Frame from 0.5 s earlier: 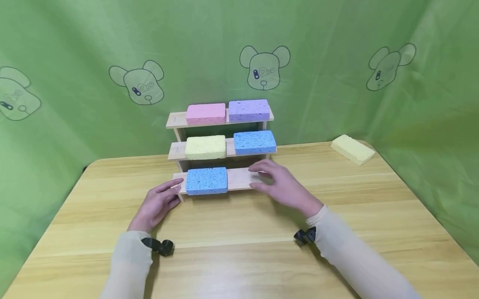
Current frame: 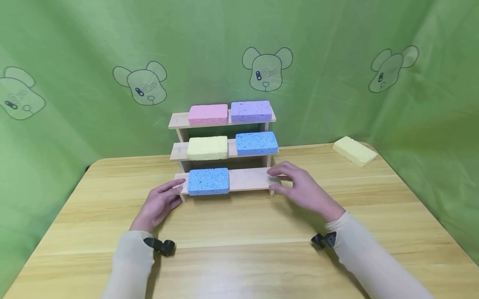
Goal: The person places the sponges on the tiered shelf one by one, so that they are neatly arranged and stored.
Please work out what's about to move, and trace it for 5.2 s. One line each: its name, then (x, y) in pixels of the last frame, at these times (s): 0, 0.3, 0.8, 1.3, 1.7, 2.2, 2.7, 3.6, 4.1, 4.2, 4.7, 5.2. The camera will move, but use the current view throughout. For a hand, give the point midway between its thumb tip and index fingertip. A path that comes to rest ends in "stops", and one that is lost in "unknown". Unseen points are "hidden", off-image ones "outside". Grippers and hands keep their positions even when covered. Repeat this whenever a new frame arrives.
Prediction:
right hand: (280, 179) (291, 176) (306, 171) (317, 169) (328, 166) (342, 161) (355, 159) (374, 153) (376, 153) (377, 153) (378, 154) (371, 155)

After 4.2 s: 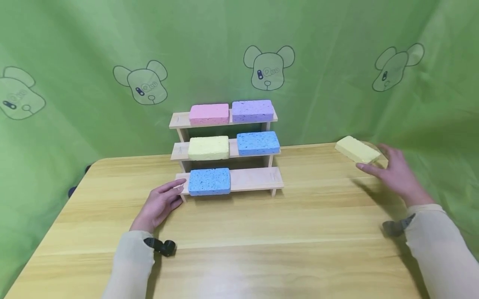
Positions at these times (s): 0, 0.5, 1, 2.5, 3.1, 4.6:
yellow sponge: (358, 150) (358, 150) (357, 151) (358, 158) (353, 162) (342, 171)
right hand: (380, 153) (381, 154) (373, 155) (380, 159) (375, 160) (363, 169)

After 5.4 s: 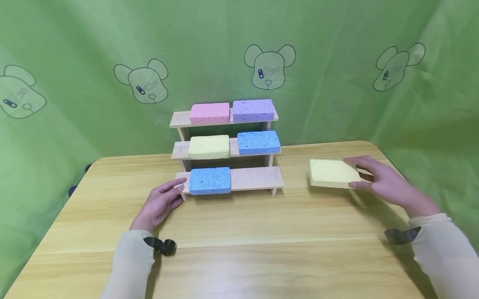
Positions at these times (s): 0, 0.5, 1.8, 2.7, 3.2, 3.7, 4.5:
yellow sponge: (334, 174) (328, 175) (313, 176) (301, 176) (294, 177) (286, 177) (267, 177)
right hand: (357, 172) (350, 172) (335, 174) (324, 176) (317, 177) (309, 177) (291, 175)

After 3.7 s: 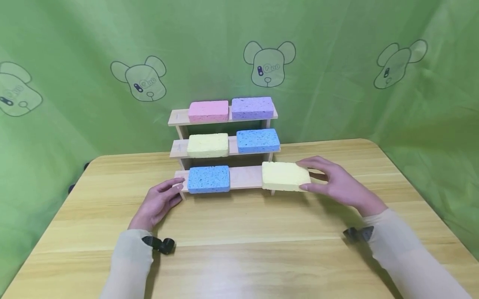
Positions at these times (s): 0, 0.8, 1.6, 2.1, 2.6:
yellow sponge: (285, 176) (267, 176) (262, 175) (258, 175) (258, 176)
right hand: (309, 175) (291, 174) (286, 173) (282, 173) (280, 174)

